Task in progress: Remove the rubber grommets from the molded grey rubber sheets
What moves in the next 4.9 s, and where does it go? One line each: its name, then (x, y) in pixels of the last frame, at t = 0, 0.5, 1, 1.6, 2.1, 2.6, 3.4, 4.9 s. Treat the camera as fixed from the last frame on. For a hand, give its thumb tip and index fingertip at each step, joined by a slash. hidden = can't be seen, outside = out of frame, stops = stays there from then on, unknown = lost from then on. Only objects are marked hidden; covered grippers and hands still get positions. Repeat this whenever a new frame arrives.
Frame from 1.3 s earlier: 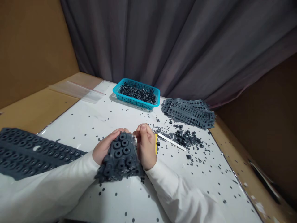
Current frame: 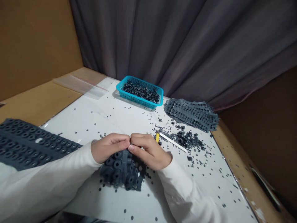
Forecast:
grey molded rubber grommet sheet: (122, 167) (124, 154) (124, 161) (124, 162) (117, 158) (124, 155) (127, 162) (135, 118)
left hand: (132, 142)/(122, 151) (124, 127)/(126, 132) (129, 137)/(131, 142) (128, 133)/(123, 144) (121, 124)/(119, 133) (118, 126)/(119, 138) (124, 134)/(125, 141) unknown
right hand: (130, 146)/(138, 157) (155, 121)/(150, 128) (135, 139)/(135, 140) (132, 136)/(131, 146) (133, 127)/(129, 136) unknown

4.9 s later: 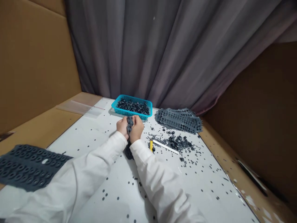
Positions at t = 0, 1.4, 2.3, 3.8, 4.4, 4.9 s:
grey molded rubber grommet sheet: (130, 129) (136, 138) (119, 121) (131, 132) (132, 139) (135, 149)
right hand: (134, 117)/(130, 120) (141, 122)/(141, 129) (131, 104)/(129, 109) (152, 112)/(148, 118) (138, 126)/(140, 131) (142, 130)/(138, 140)

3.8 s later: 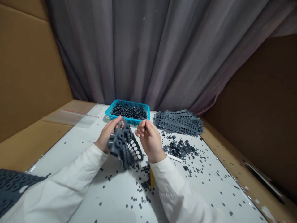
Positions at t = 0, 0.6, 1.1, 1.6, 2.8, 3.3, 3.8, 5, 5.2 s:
grey molded rubber grommet sheet: (124, 145) (125, 155) (128, 170) (128, 218) outside outside (128, 220) outside outside
left hand: (122, 115)/(119, 125) (131, 136)/(128, 139) (137, 140)/(131, 155) (127, 181)/(128, 198) (129, 211)/(128, 204) (120, 195)/(120, 187) (123, 206)/(124, 182) (118, 215)/outside (119, 222)/outside
right hand: (147, 120)/(144, 127) (132, 138)/(136, 143) (135, 145)/(132, 157) (156, 175)/(147, 191) outside (159, 199)/(156, 214) (142, 197)/(141, 199) outside outside

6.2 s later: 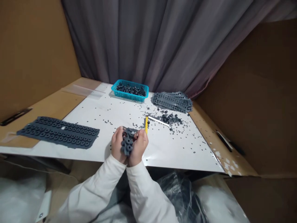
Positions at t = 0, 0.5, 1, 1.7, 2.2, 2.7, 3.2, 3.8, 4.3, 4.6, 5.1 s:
grey molded rubber grommet sheet: (128, 141) (124, 149) (123, 138) (127, 144) (125, 142) (126, 148) (126, 144) (128, 141) stops
right hand: (144, 129)/(138, 138) (140, 131)/(135, 138) (146, 130)/(136, 138) (141, 139)/(132, 145) (138, 142)/(132, 145) (140, 85)/(140, 90) (133, 90)/(132, 90) (128, 134)/(130, 128) (130, 138)/(134, 132) (130, 139)/(133, 133) (130, 139)/(135, 134)

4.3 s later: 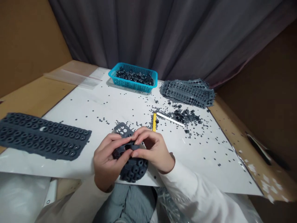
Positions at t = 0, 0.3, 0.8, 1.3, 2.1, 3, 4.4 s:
grey molded rubber grommet sheet: (131, 158) (131, 159) (132, 160) (128, 158) (120, 175) (117, 182) (124, 176)
left hand: (127, 146)/(130, 139) (128, 145)/(130, 142) (128, 146)/(131, 143) (122, 143)/(119, 133) (114, 167)/(117, 161) (122, 161)/(120, 179) (114, 160)/(122, 165)
right hand: (131, 156)/(137, 146) (131, 157)/(137, 147) (131, 158)/(140, 148) (133, 157)/(144, 147) (142, 139)/(147, 138) (114, 183)/(125, 176) (152, 149)/(147, 152)

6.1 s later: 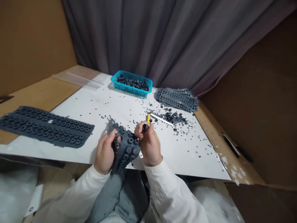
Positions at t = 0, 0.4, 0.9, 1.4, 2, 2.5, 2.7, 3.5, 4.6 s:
grey molded rubber grommet sheet: (124, 147) (125, 150) (125, 154) (125, 156) (115, 158) (114, 154) (113, 152) (122, 156) hidden
handful of dark rubber grommets: (145, 128) (155, 128) hidden hidden hidden (149, 139) (152, 141) hidden hidden
right hand: (153, 122)/(140, 133) (156, 130)/(154, 128) (126, 149)/(133, 142) (131, 141)/(134, 147) (141, 133)/(140, 142) (155, 134)/(145, 143) (160, 134)/(149, 143) (144, 133)/(139, 133) (143, 122)/(141, 133)

